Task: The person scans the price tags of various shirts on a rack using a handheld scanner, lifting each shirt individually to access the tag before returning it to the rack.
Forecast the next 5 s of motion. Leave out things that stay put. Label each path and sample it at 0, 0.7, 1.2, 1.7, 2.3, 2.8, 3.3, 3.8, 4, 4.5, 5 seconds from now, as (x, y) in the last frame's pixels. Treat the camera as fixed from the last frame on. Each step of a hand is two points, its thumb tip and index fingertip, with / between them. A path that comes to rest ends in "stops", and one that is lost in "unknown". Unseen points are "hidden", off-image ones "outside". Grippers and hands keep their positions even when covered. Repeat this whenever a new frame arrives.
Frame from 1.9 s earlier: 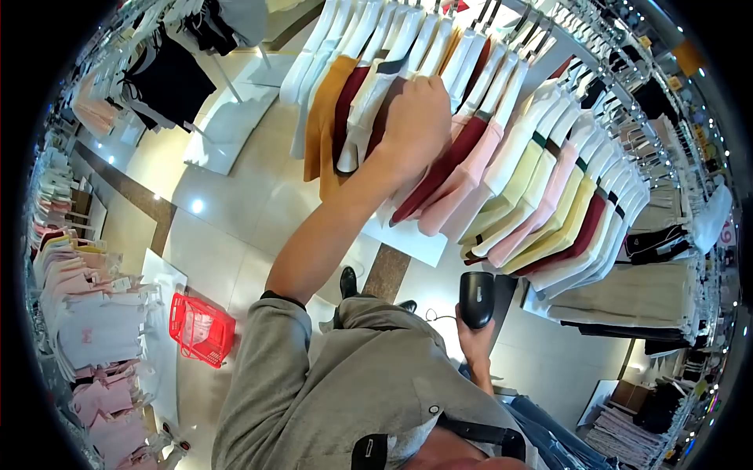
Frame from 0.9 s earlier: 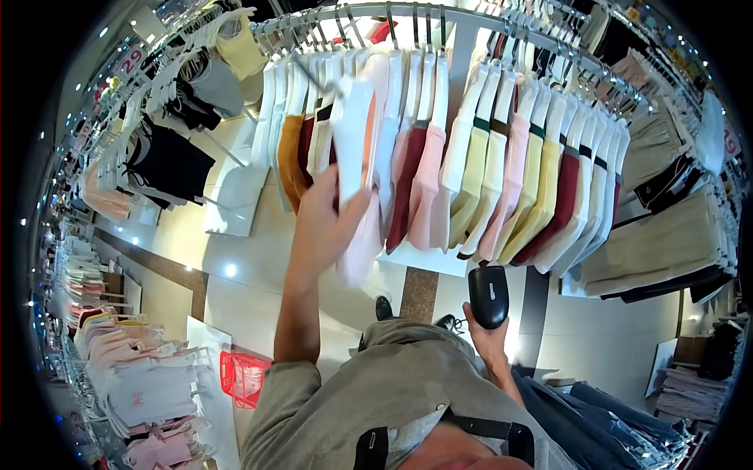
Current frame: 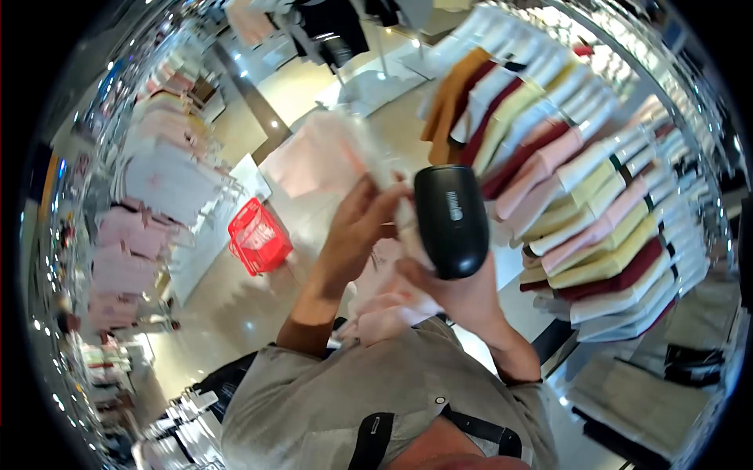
black handheld barcode scanner: (451, 221) (395, 174) (426, 161) (434, 140) (561, 195) (479, 252) (449, 261) (435, 235) (468, 229) (514, 266) (524, 305)
pale pink printed T-shirt on hanger: (365, 217) (305, 146) (308, 196) (323, 218) (348, 183) (377, 119) (354, 108) (333, 115) (345, 130) (409, 218) (489, 260)
left hand: (392, 184)/(405, 177) (305, 113)/(285, 92) (338, 169)/(346, 156) (326, 192)/(323, 174) (321, 158)/(313, 141) (296, 63)/(300, 49) (220, 38)/(227, 28) (201, 47)/(205, 36) (225, 72)/(233, 55) (373, 171)/(395, 155) (479, 209)/(505, 200)
right hand: (403, 264)/(419, 223) (359, 218)/(385, 181) (389, 168)/(414, 112) (400, 199)/(418, 127) (496, 205)/(531, 189) (462, 266)/(475, 254) (437, 274)/(448, 264) (425, 248)/(432, 238) (446, 238)/(454, 234) (460, 278)/(476, 238) (485, 322)/(513, 292)

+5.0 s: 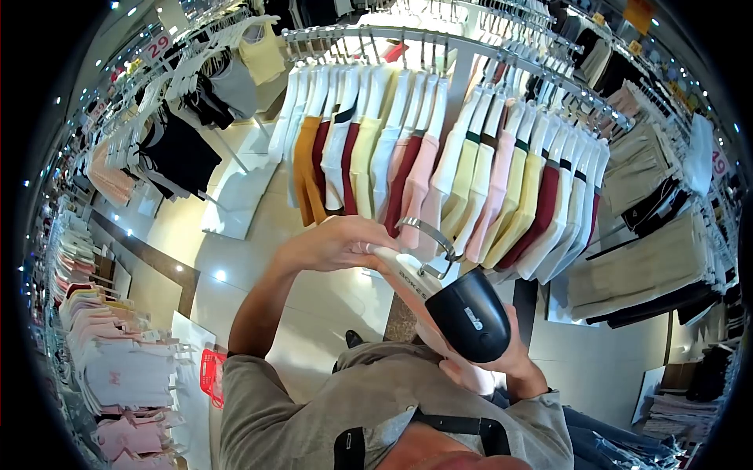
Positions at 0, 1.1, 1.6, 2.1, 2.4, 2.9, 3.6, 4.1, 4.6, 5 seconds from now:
black handheld barcode scanner: (469, 315) (419, 226) (370, 127) (379, 65) (384, 72) (444, 132) (484, 252) (490, 273) (487, 274) (479, 265)
pale pink printed T-shirt on hanger: (418, 305) (359, 236) (334, 194) (349, 120) (365, 136) (381, 127) (376, 152) stops
left hand: (384, 272)/(399, 249) (363, 173)/(384, 164) (376, 158)/(385, 156) (322, 168)/(332, 128) (348, 146)/(349, 118) (376, 167)/(366, 138) (405, 123)/(392, 112) (408, 130)/(388, 120) (380, 163)/(375, 127) (396, 189)/(390, 149)
right hand: (449, 347)/(453, 313) (376, 244)/(406, 226) (346, 151)/(357, 153) (358, 87)/(372, 90) (366, 90)/(386, 88) (410, 139)/(427, 138) (456, 254)/(463, 251) (465, 276)/(468, 274) (463, 277)/(466, 278) (455, 267)/(459, 268)

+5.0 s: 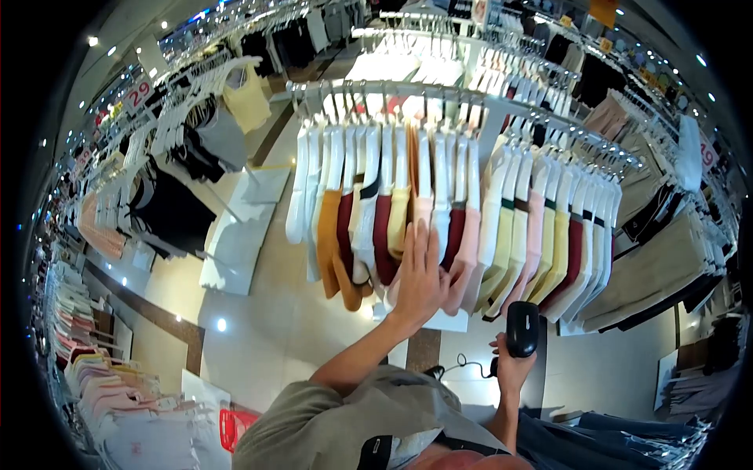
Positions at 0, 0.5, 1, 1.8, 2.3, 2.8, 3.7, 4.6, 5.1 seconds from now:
black handheld barcode scanner: (522, 329) (522, 328) (517, 326) (511, 332) (509, 336) (504, 333) (478, 329) (385, 393) (354, 413)
white navy-trimmed T-shirt on hanger: (365, 217) (365, 217) (365, 217) (365, 217) (374, 195) (367, 196) (375, 234) (378, 353) (317, 370)
left hand: (440, 270)/(434, 231) (369, 234)/(360, 211) (401, 219)/(387, 204) (398, 222)/(385, 211) (382, 206)/(363, 187) (372, 208)/(355, 192) (373, 300)/(366, 276) (371, 438)/(366, 414) (404, 426)/(378, 407)
right hand: (501, 334)/(503, 334) (500, 333)/(509, 327) (496, 332)/(501, 328) (490, 338)/(493, 337) (487, 343)/(491, 342) (484, 340)/(488, 338) (452, 338)/(462, 334) (384, 420)/(379, 389) (377, 427)/(359, 411)

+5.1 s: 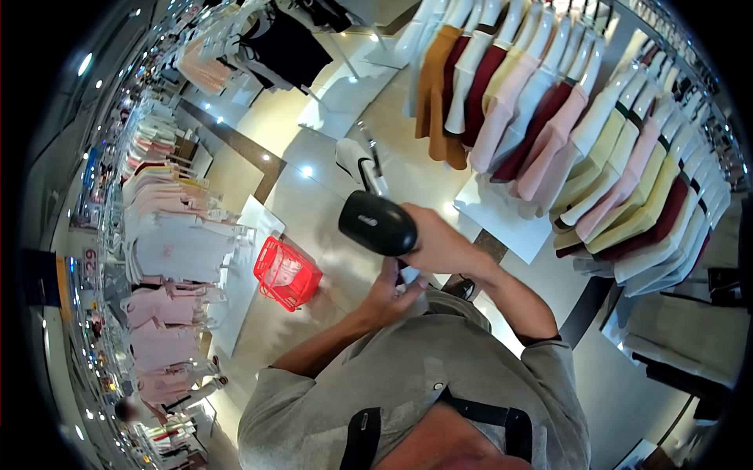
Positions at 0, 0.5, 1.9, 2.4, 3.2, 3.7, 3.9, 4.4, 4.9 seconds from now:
black handheld barcode scanner: (378, 223) (416, 231) (467, 238) (444, 229) (456, 228) (493, 264) (494, 288) (538, 274) (577, 228)
white navy-trimmed T-shirt on hanger: (367, 174) (362, 210) (325, 122) (326, 98) (325, 113) (400, 236) (423, 237) (499, 192) (465, 111)
left hand: (421, 280)/(408, 245) (346, 205)/(349, 165) (207, 97)/(208, 84) (202, 82)/(204, 68) (209, 92)/(209, 79) (335, 173)/(350, 155) (371, 173)/(392, 155) (474, 161)/(503, 157) outside
right hand: (393, 253)/(384, 225) (429, 265)/(403, 222) (450, 252)/(466, 237) (428, 242)/(432, 239) (436, 235)/(437, 237) (459, 288)/(476, 244) (461, 318)/(478, 280) (508, 299)/(532, 262) (508, 227)/(566, 194)

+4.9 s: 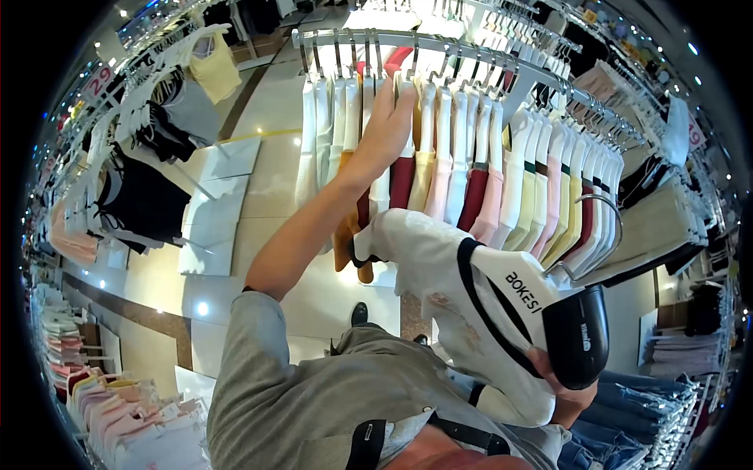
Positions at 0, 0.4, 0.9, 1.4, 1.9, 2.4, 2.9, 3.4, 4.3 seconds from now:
black handheld barcode scanner: (576, 336) (606, 358) (657, 327) (517, 211) (421, 120) (403, 96) (473, 162) (520, 258) (501, 308)
white navy-trimmed T-shirt on hanger: (471, 300) (475, 310) (504, 282) (411, 248) (379, 219) (386, 201) (400, 193) (400, 181) (400, 181)
left hand: (409, 89)/(401, 79) (435, 82)/(432, 87) (362, 161)/(404, 151) (403, 172)/(420, 174) (408, 196)/(416, 191) (406, 230)/(401, 213) (405, 262)/(406, 252) (402, 218)/(398, 208) (411, 243)/(405, 219)
right hand: (533, 359)/(557, 314) (554, 367)/(589, 327) (589, 337)/(623, 295) (471, 248)/(491, 224) (400, 158)/(414, 147) (396, 126)/(408, 116) (456, 160)/(446, 158) (566, 268)/(498, 248) (501, 327)/(483, 301)

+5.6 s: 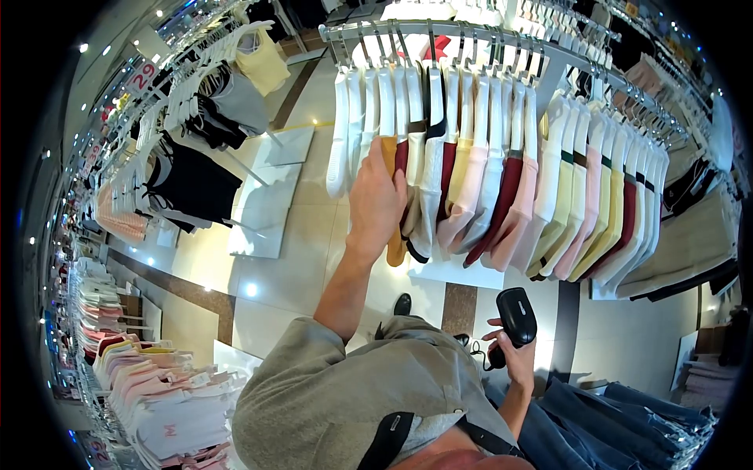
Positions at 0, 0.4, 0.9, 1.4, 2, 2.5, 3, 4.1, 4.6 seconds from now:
black handheld barcode scanner: (515, 318) (512, 320) (505, 315) (502, 312) (502, 311) (515, 308) (488, 320) (324, 324) (370, 347)
mustard shirt on hanger: (388, 159) (388, 152) (389, 148) (388, 151) (388, 180) (398, 262) (407, 317) (315, 314) (370, 355)
left hand: (399, 171)/(378, 138) (389, 165)/(372, 135) (388, 163)/(370, 131) (385, 166)/(367, 131) (387, 197)/(364, 161) (405, 274)/(379, 242) (413, 363)/(403, 347) (337, 377)/(335, 360) (288, 342)/(281, 326)
right hand: (497, 333)/(501, 315) (493, 334)/(496, 317) (486, 331)/(490, 314) (484, 328)/(486, 315) (483, 326)/(484, 315) (495, 326)/(496, 318) (475, 339)/(472, 327) (314, 354)/(323, 338) (362, 379)/(358, 350)

